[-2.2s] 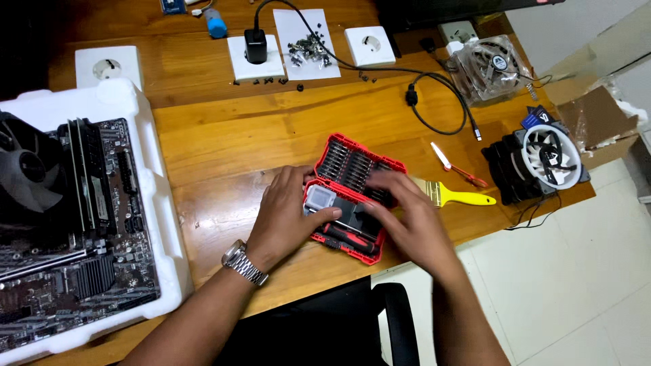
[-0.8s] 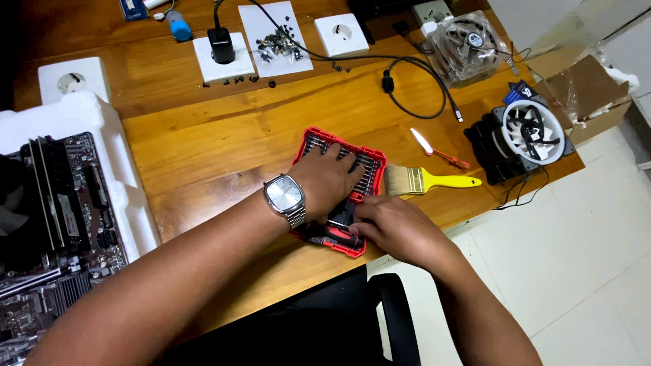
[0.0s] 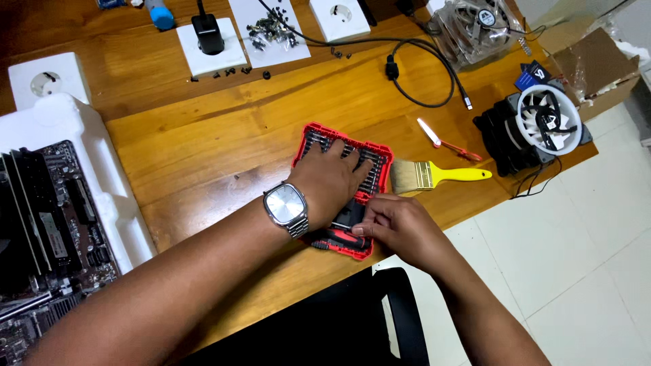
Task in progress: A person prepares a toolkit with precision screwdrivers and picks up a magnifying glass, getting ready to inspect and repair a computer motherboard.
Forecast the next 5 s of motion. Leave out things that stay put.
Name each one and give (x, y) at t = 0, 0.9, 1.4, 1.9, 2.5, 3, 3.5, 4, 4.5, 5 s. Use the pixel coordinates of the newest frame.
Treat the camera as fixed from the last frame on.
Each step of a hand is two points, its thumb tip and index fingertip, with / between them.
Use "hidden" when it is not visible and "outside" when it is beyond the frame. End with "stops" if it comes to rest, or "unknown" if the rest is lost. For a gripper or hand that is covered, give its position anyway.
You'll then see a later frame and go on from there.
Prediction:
red screwdriver bit case: (341, 191) (330, 193) stops
left hand: (319, 212)/(363, 164) (308, 204)/(344, 145) (284, 214)/(326, 147) (273, 206)/(311, 149) (274, 208)/(300, 150) (275, 222)/(307, 146) (291, 219)/(310, 147) (293, 213)/(303, 155) (291, 214)/(311, 149) (298, 219)/(311, 154)
right hand: (356, 231)/(369, 230) (386, 202)/(376, 194) (331, 217)/(332, 211) (315, 202)/(284, 201) (310, 198)/(281, 204) (307, 206)/(277, 198) (315, 219)/(301, 165) (310, 222)/(306, 162) (308, 219)/(313, 164) (300, 219)/(315, 172)

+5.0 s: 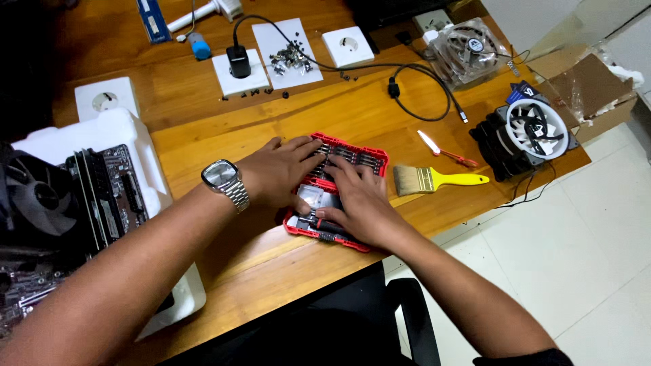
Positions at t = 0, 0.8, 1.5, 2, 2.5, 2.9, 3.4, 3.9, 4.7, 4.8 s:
red folding magnifier with tweezers: (446, 154) (446, 154) (446, 154) (446, 154) (446, 147) (438, 142) (398, 100) (347, 82) (355, 17) (357, 10)
left hand: (312, 213)/(323, 157) (318, 217)/(341, 160) (322, 220)/(343, 157) (316, 235)/(339, 163) (310, 237)/(332, 164) (339, 171)/(332, 129) (404, 80)/(402, 77) (363, 67)/(358, 60) outside outside
right hand: (314, 212)/(326, 172) (315, 215)/(333, 162) (316, 216)/(330, 166) (451, 158)/(455, 156) (456, 153)/(457, 148) (448, 145)/(450, 148) (396, 111)/(399, 108) (348, 93)/(349, 88) (374, 43)/(374, 28) (381, 26)/(381, 14)

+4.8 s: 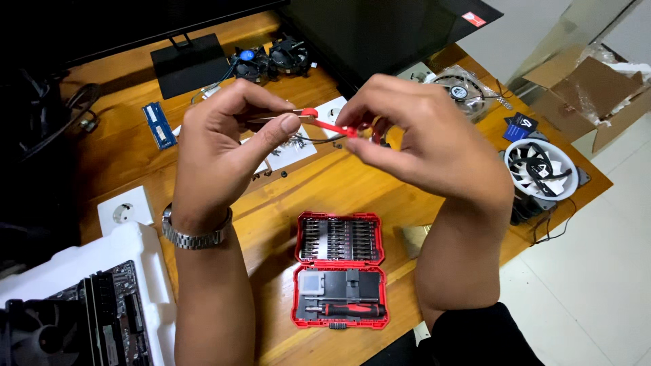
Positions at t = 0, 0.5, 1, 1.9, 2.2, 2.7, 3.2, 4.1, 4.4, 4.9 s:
red folding magnifier with tweezers: (320, 123) (333, 105) (324, 88) (335, 85) (331, 82) (329, 78) (332, 71) (338, 99) (335, 107) (329, 112)
left hand: (299, 119)/(289, 116) (297, 124)/(300, 123) (302, 148)/(300, 126) (303, 126)/(297, 122) (305, 124)/(304, 112) (308, 127)/(303, 117) (282, 101)/(277, 107) (278, 96)/(287, 93) (269, 95)/(294, 90) (286, 98)/(298, 100)
right hand: (344, 139)/(342, 127) (329, 114)/(348, 74) (313, 99)/(325, 92) (309, 107)/(316, 95) (309, 104)/(329, 88) (319, 92)/(319, 85) (343, 67)/(356, 27) (334, 100)/(330, 26) (340, 116)/(317, 72) (326, 140)/(324, 113)

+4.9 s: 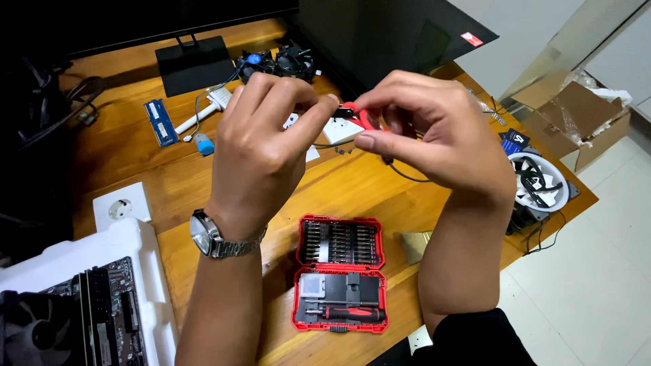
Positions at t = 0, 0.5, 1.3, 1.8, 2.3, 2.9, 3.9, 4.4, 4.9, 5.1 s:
red folding magnifier with tweezers: (357, 115) (362, 94) (374, 94) (366, 88) (349, 110) (331, 121) (340, 128) (338, 135) (304, 97) (307, 99)
left hand: (318, 99)/(330, 102) (307, 92)/(309, 90) (327, 106)/(323, 106) (328, 117)/(326, 113) (333, 113)/(330, 110) (326, 109)/(325, 105) (335, 126)/(341, 108) (339, 127)/(337, 123) (303, 92)/(299, 78) (306, 90)/(299, 88)
right hand: (353, 141)/(351, 116) (374, 69)/(380, 58) (336, 102)/(352, 90) (339, 95)/(343, 91) (344, 97)/(331, 92) (328, 102)/(330, 59) (334, 107)/(333, 74) (331, 103)/(328, 86) (337, 112)/(320, 93) (319, 159)/(328, 105)

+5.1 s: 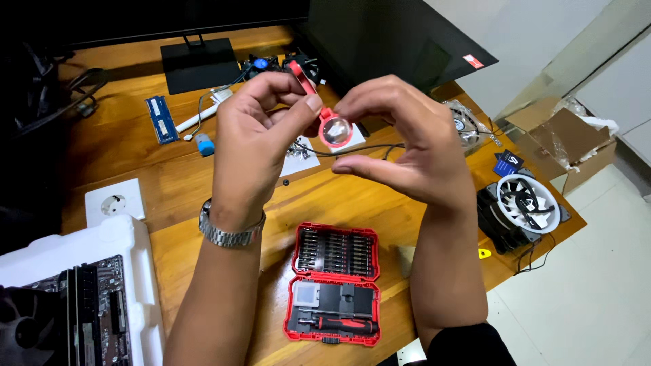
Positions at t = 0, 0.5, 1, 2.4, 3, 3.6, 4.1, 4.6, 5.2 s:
red folding magnifier with tweezers: (319, 107) (336, 101) (340, 102) (329, 116) (339, 122) (386, 225) (421, 263) (422, 282) (385, 285)
left hand: (319, 98)/(311, 95) (330, 100)/(321, 86) (336, 108)/(328, 93) (319, 125)/(326, 85) (320, 120)/(320, 116) (370, 222)/(358, 220) (431, 262)/(428, 260) (437, 292)/(435, 281) (404, 279)/(387, 271)
right hand: (328, 167)/(342, 115) (343, 106)/(342, 88) (348, 110)/(351, 89) (337, 128)/(328, 90) (352, 130)/(354, 105) (393, 239)/(400, 225) (405, 272)/(416, 253) (409, 284)/(403, 266) (383, 282)/(395, 251)

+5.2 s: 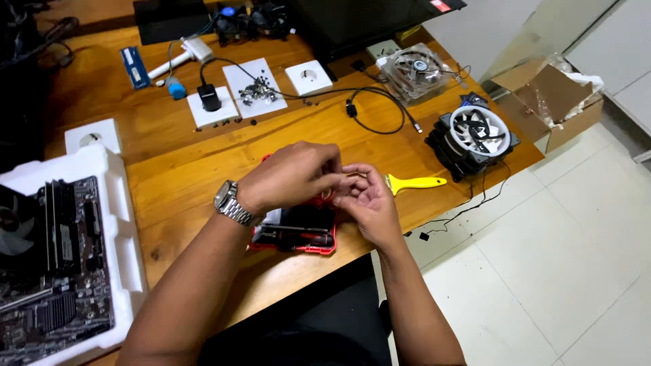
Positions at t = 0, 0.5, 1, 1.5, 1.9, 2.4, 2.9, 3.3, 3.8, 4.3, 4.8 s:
red folding magnifier with tweezers: (330, 193) (311, 204) (306, 212) (311, 214) (309, 216) (306, 217) (303, 216) stops
left hand: (341, 181)/(330, 179) (292, 213)/(296, 195) (293, 218)/(295, 209) (295, 220)/(297, 213) (291, 218)/(294, 216) (290, 218)/(292, 220) (289, 221)/(286, 219) (286, 220)/(285, 219) (276, 185)/(275, 170) (279, 176)/(274, 151) (267, 170)/(276, 157)
right hand: (334, 199)/(346, 171) (320, 210)/(325, 196) (315, 219)/(322, 209) (320, 220)/(324, 214) (317, 221)/(318, 217) (320, 220)/(318, 211) (332, 220)/(316, 219) (329, 224)/(309, 218) (319, 249)/(325, 200) (282, 262)/(302, 211) (280, 256)/(303, 204)

